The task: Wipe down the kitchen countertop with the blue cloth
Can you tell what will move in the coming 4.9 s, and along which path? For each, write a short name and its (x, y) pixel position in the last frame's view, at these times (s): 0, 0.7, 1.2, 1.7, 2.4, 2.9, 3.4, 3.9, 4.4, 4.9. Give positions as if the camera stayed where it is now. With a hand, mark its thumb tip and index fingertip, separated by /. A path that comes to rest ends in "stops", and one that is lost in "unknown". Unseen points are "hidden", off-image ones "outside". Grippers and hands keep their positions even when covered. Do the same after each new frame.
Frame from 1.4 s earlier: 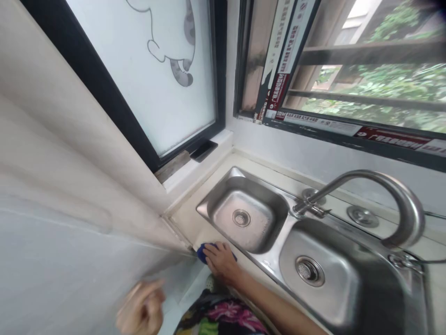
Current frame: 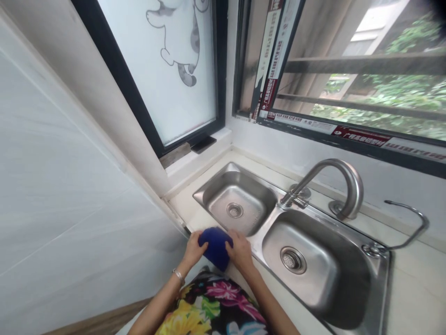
blue cloth: (216, 246) (213, 237) (189, 212) (181, 202) (209, 233) (259, 283) outside (262, 280) outside (429, 311)
left hand: (206, 244)/(206, 234) (157, 236)/(166, 232) (143, 239)/(151, 236) (145, 240)/(151, 238) (147, 237)/(152, 237) (146, 237)/(150, 236) (155, 247)/(162, 247) (238, 262)/(240, 258) (244, 248)/(241, 248) (241, 247)/(238, 249)
right hand: (229, 241)/(226, 233) (211, 246)/(205, 233) (186, 218)/(183, 210) (177, 208)/(173, 201) (205, 243)/(199, 231) (259, 297)/(247, 277) (292, 334)/(288, 306) (247, 298)/(251, 272) outside (415, 317)/(410, 291)

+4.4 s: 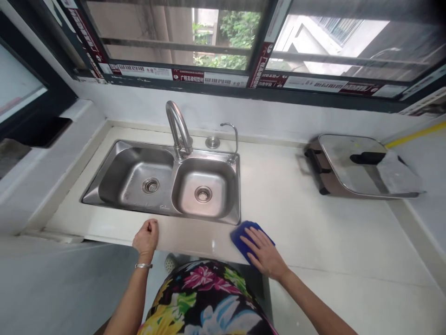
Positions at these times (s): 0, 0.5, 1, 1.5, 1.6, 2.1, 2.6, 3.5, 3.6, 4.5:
blue cloth: (250, 240) (250, 183) (251, 150) (250, 165) (251, 174) (256, 227) (253, 221) (247, 159) (248, 161) (249, 165)
right hand: (248, 254)/(240, 238) (247, 190)/(243, 178) (244, 152)/(245, 144) (245, 169)/(244, 160) (246, 179)/(243, 169) (254, 237)/(247, 221) (251, 229)/(242, 215) (242, 164)/(239, 158) (242, 167)/(238, 161) (243, 168)/(240, 160)

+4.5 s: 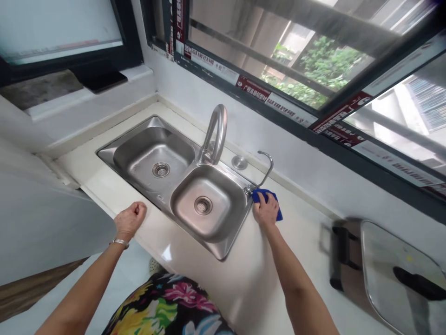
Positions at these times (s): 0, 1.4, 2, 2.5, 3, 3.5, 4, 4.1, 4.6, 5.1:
blue cloth: (266, 203) (247, 240) (235, 271) (244, 281) outside (263, 332) (237, 282) (240, 287) (271, 328) outside
left hand: (141, 206)/(141, 208) (143, 206)/(143, 207) (143, 206)/(144, 208) (144, 204)/(145, 205) (146, 206)/(147, 205) (148, 206)/(149, 206) (147, 205)/(148, 203) (147, 205)/(148, 202) (169, 222)/(169, 220) (226, 285)/(225, 282)
right hand: (259, 203)/(259, 193) (238, 245)/(236, 234) (225, 280)/(224, 261) (232, 285)/(239, 265) outside (251, 317)/(269, 315) (222, 273)/(237, 263) (223, 284)/(236, 270) (252, 322)/(266, 306) outside

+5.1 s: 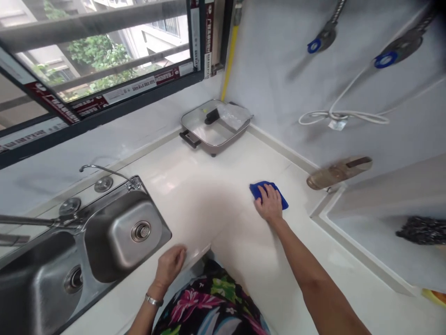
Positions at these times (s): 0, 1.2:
blue cloth: (268, 195) (281, 185)
right hand: (259, 199)/(259, 186) (269, 183)/(276, 175)

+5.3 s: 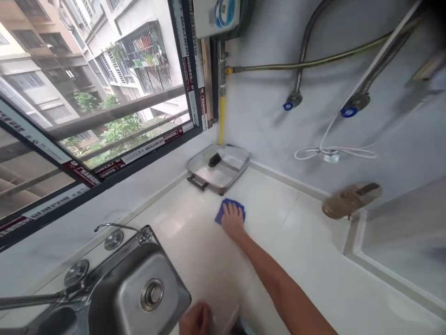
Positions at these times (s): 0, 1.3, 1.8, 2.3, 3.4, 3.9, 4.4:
blue cloth: (230, 212) (315, 236) (325, 221) (321, 243) (294, 329) (291, 263) (351, 270)
right hand: (224, 216)/(225, 205) (309, 240)/(309, 225) (317, 222)/(318, 210) (313, 247)/(315, 233) outside/(286, 305) (285, 267)/(284, 249) (339, 273)/(338, 255)

